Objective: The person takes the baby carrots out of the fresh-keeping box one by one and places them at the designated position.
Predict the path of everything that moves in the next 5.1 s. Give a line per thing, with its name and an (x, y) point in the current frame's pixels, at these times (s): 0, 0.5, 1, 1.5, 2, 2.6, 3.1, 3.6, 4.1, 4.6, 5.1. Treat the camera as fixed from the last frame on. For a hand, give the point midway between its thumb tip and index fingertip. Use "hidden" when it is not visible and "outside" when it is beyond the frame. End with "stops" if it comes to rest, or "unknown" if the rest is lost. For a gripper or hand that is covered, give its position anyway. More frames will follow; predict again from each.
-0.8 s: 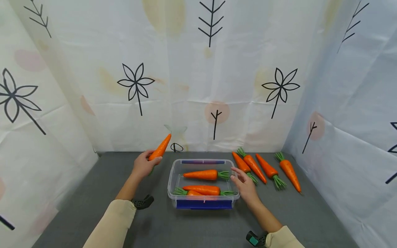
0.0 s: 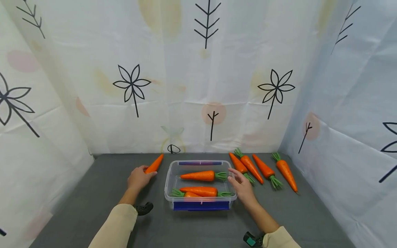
orange toy carrot with green top: (203, 176) (203, 176) (203, 176) (203, 176) (203, 176) (203, 176) (205, 181) (205, 180) (200, 173) (196, 167) (191, 156)
left hand: (150, 171) (149, 169) (155, 157) (176, 154) (192, 164) (201, 175) (199, 179) (200, 181) (194, 174) (190, 169) (184, 160)

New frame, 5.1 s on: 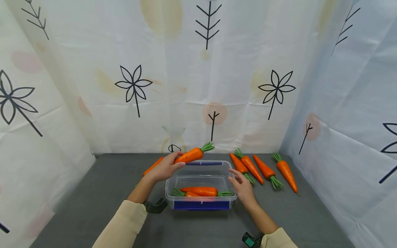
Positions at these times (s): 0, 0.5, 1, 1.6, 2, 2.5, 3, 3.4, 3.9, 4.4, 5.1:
orange toy carrot with green top: (191, 156) (176, 152) (161, 154) (150, 159) (146, 161) (145, 165) (145, 167) (136, 165) (138, 166) (141, 167) (141, 167)
left hand: (184, 160) (169, 157) (156, 158) (144, 164) (140, 166) (137, 171) (136, 172) (138, 164) (157, 156) (176, 158) (198, 175)

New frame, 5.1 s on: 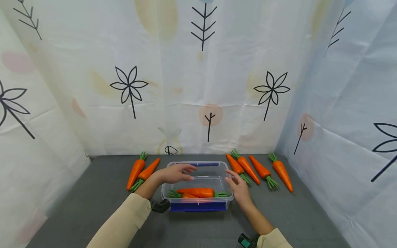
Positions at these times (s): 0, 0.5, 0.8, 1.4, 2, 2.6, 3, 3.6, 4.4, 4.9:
orange toy carrot with green top: (202, 192) (202, 192) (202, 192) (203, 187) (202, 183) (196, 171) (186, 163) (169, 157) (134, 159) (126, 165)
left hand: (195, 176) (196, 187) (195, 191) (195, 191) (195, 186) (187, 176) (177, 169) (161, 164) (129, 167) (119, 173)

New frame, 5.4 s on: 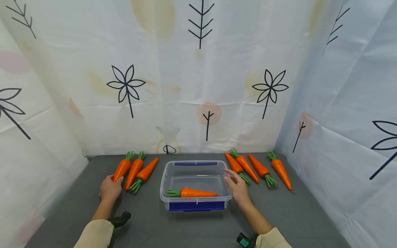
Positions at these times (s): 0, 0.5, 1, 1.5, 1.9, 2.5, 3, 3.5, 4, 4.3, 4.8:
left hand: (115, 178) (115, 180) (118, 168) (137, 156) (161, 155) (185, 168) (193, 186) (193, 193) (192, 199) (191, 199) (192, 188)

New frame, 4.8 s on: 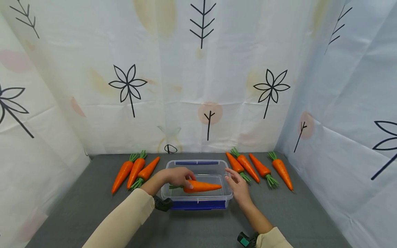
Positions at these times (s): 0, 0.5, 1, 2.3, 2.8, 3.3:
orange toy carrot with green top: (196, 187) (192, 168) (175, 154) (114, 163) (112, 172) (112, 178)
left hand: (193, 187) (187, 169) (170, 156) (106, 167) (104, 177) (105, 179)

